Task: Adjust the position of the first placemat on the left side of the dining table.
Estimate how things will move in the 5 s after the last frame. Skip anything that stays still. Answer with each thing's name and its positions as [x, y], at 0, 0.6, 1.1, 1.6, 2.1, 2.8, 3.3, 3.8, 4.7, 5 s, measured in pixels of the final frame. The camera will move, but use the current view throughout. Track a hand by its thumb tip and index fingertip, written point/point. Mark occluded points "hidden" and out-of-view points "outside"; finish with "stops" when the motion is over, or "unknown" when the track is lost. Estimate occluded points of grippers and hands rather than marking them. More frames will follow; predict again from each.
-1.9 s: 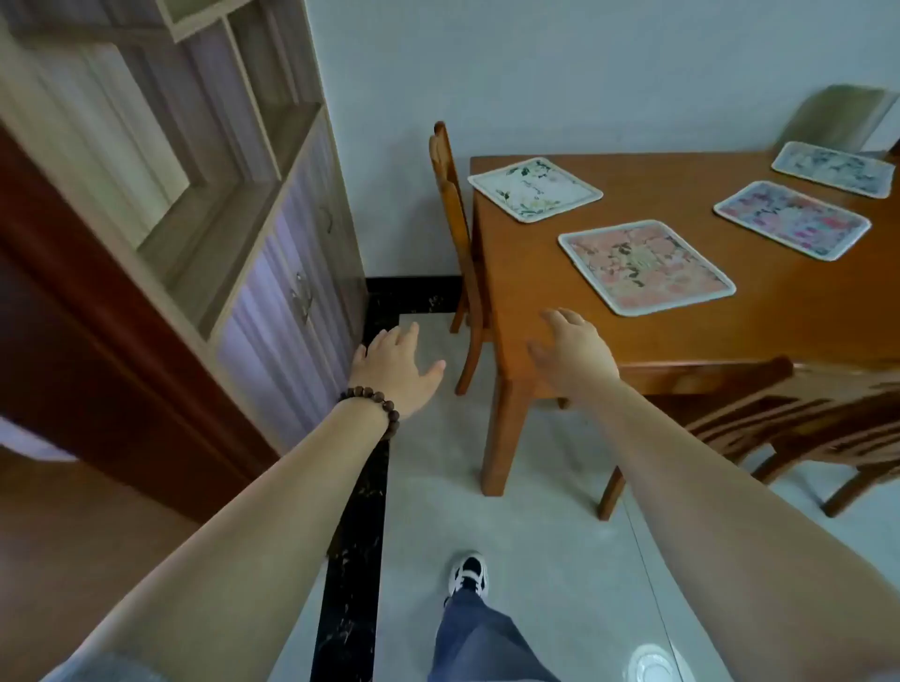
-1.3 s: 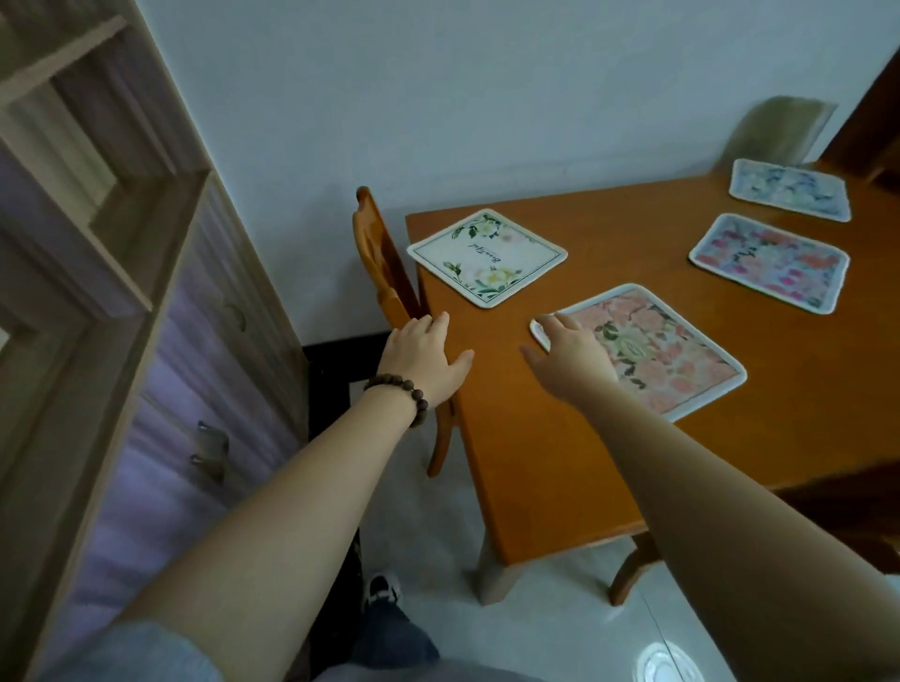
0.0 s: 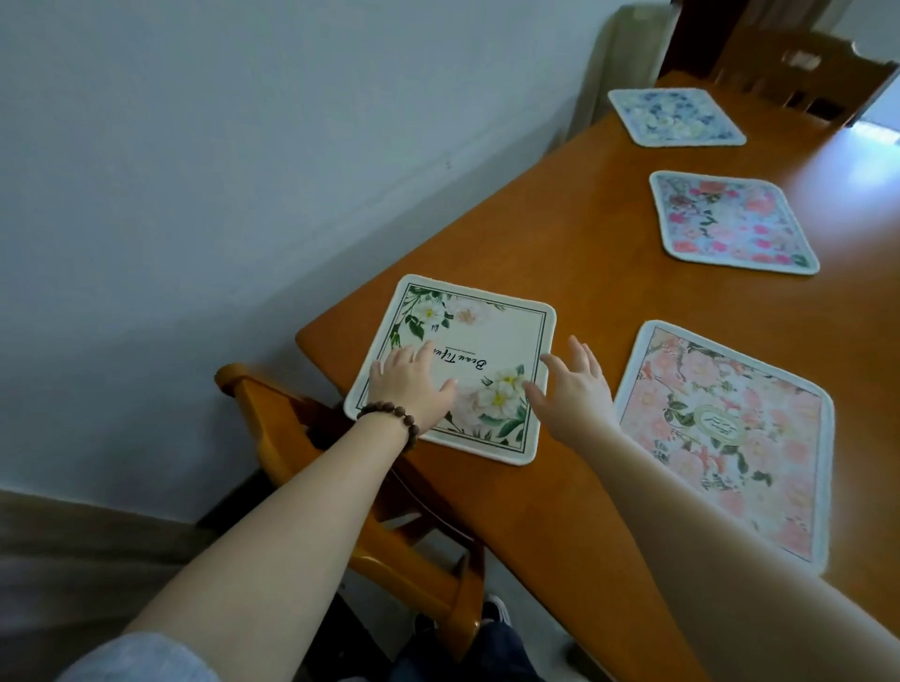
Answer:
white floral placemat with "Beautiful" lettering: [457, 363] [460, 360] [470, 351] [473, 350] [478, 359] [494, 369] [494, 370] [497, 377] [491, 392] [490, 388]
left hand: [451, 374]/[429, 336] [431, 383]/[393, 343] [440, 414]/[414, 375] [417, 361]/[406, 317] [428, 325]/[432, 283] [407, 369]/[424, 322] [414, 351]/[432, 316] [463, 315]/[476, 281] [395, 383]/[407, 325] [382, 423]/[414, 342]
right hand: [522, 378]/[542, 349] [452, 442]/[493, 388] [513, 424]/[518, 355] [484, 395]/[536, 361] [457, 397]/[526, 406] [505, 384]/[555, 375] [506, 371]/[557, 360] [462, 414]/[519, 413] [480, 419]/[560, 412] [423, 459]/[517, 434]

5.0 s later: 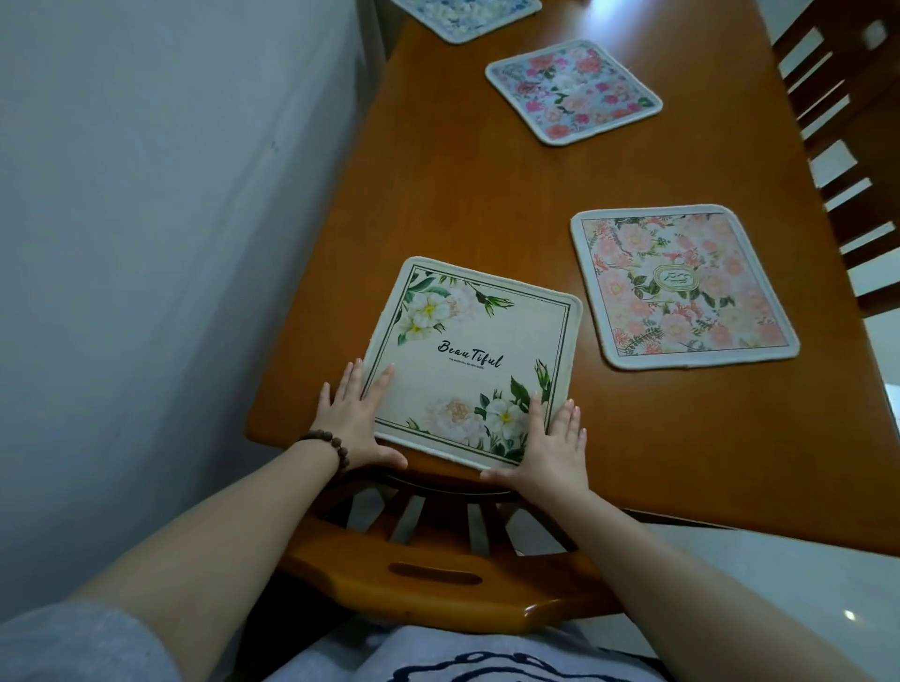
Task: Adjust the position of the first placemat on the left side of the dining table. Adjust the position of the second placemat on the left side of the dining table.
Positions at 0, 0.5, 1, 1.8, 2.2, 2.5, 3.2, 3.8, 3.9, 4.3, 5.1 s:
white floral placemat with "Beautiful" lettering: [470, 357] [463, 367] [459, 366] [538, 320] stops
left hand: [410, 462]/[388, 362] [394, 463]/[367, 376] [392, 466]/[346, 376] [462, 409]/[430, 355] [608, 419]/[588, 360] [716, 451]/[694, 385] outside outside outside outside/[854, 181] [783, 238]/[748, 255]
right hand: [477, 469]/[542, 388] [491, 485]/[532, 396] [497, 486]/[566, 403] [543, 429]/[584, 376] [688, 455]/[737, 426] [795, 485]/[842, 461] outside outside outside outside [762, 177]/[728, 164]

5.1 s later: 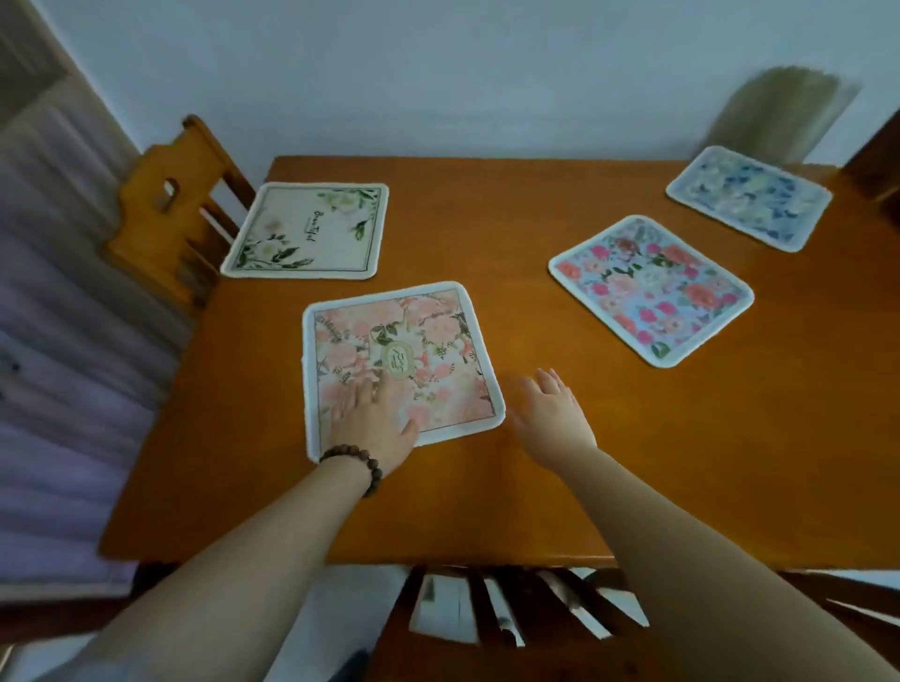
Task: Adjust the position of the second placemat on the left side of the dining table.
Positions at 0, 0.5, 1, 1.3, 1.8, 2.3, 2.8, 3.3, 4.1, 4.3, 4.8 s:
pale pink floral placemat: [398, 360] [399, 360] [421, 361] [470, 368] [470, 362] [470, 360] [470, 363] [491, 381] [524, 384] [508, 377] [507, 376]
left hand: [416, 412]/[384, 367] [368, 427]/[325, 395] [398, 446]/[366, 407] [440, 464]/[415, 417] [470, 525]/[461, 462] [411, 418]/[394, 370] [423, 385]/[392, 336] [444, 452]/[411, 397] [482, 531]/[478, 485] [487, 537]/[490, 494] [453, 437]/[443, 379]
right hand: [506, 402]/[517, 369] [473, 408]/[481, 376] [486, 418]/[508, 377] [520, 448]/[557, 394] [552, 412]/[546, 375] [482, 434]/[530, 395] [478, 439]/[535, 404] [512, 440]/[562, 407] [586, 475]/[574, 428] [574, 453]/[567, 412] [488, 482]/[558, 434]

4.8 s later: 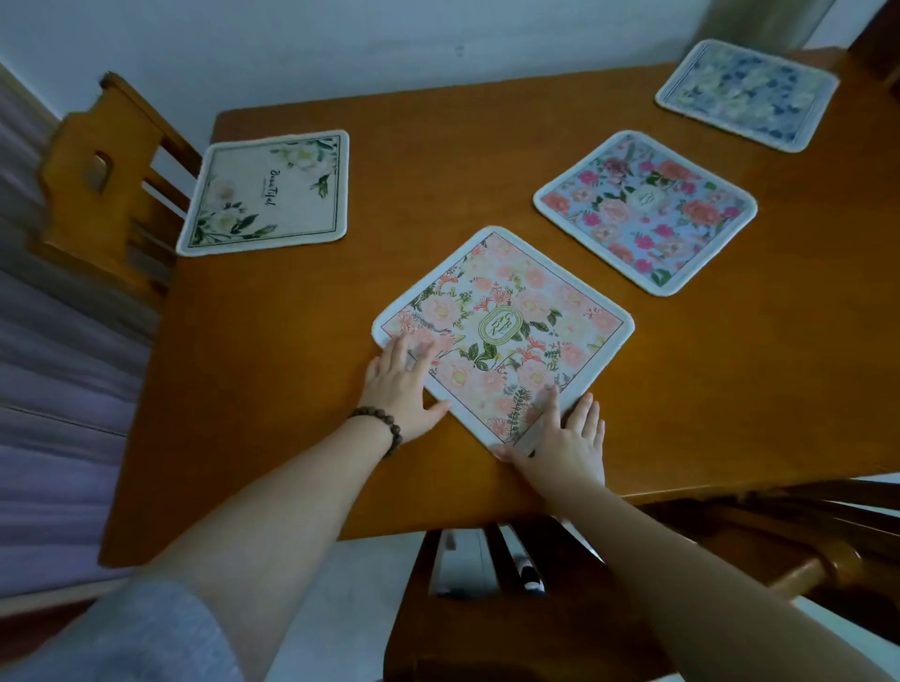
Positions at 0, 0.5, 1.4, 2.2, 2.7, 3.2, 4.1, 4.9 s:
pale pink floral placemat: [501, 326] [501, 327] [527, 354] [520, 379] [520, 384] [518, 390] [514, 397] [514, 397]
left hand: [450, 398]/[433, 338] [436, 363]/[410, 307] [477, 462]/[449, 409] [494, 510]/[437, 430] [487, 519]/[436, 438] [501, 508]/[433, 429] [480, 344]/[432, 298] [478, 351]/[440, 308]
right hand: [491, 439]/[560, 380] [498, 445]/[562, 387] [588, 434]/[623, 371] [598, 485]/[637, 394] [598, 500]/[620, 410] [591, 487]/[638, 402] [548, 327]/[573, 286] [565, 336]/[589, 294]

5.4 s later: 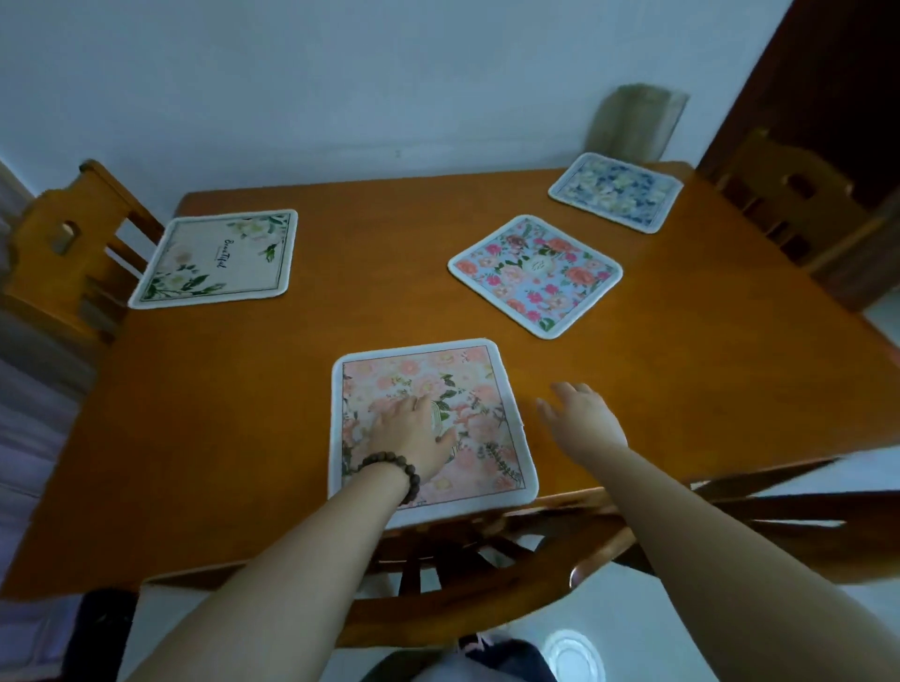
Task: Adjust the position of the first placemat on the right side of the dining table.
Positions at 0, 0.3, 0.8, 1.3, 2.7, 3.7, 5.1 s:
light blue placemat with bright pink roses: [536, 269] [536, 269] [536, 269] [536, 269] [554, 271] [675, 353] [657, 361]
left hand: [453, 421]/[430, 388] [533, 435]/[506, 393] [664, 401]/[622, 363] [723, 362]/[673, 338] [574, 314]/[525, 299] [651, 421]/[606, 385] [641, 370]/[584, 353]
right hand: [534, 395]/[552, 381] [635, 424]/[652, 407] [763, 407]/[770, 395] [785, 349]/[775, 339] [598, 286]/[605, 262] [725, 418]/[734, 386] [666, 327]/[658, 301]

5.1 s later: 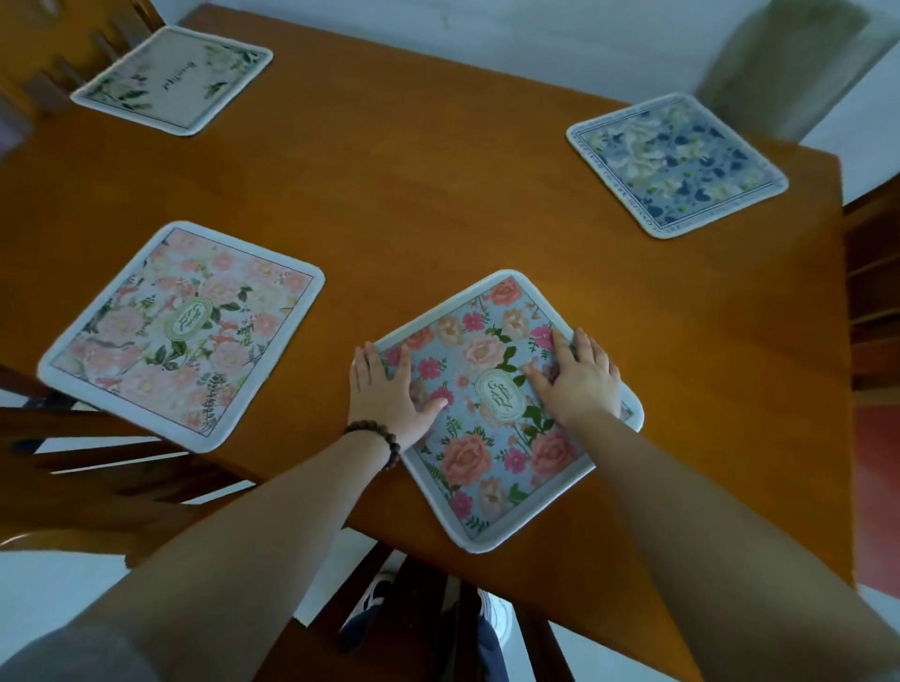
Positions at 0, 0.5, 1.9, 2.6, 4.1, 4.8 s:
light blue placemat with bright pink roses: [499, 397] [477, 437] [475, 436] [479, 434] [474, 452] [473, 456]
left hand: [447, 393]/[401, 339] [431, 403]/[413, 347] [443, 389]/[434, 325] [438, 396]/[428, 331] [387, 555]/[417, 446] [411, 511]/[409, 428]
right hand: [527, 361]/[560, 326] [525, 431]/[577, 406] [546, 387]/[592, 353] [545, 406]/[601, 377] [470, 594]/[537, 487] [490, 565]/[567, 497]

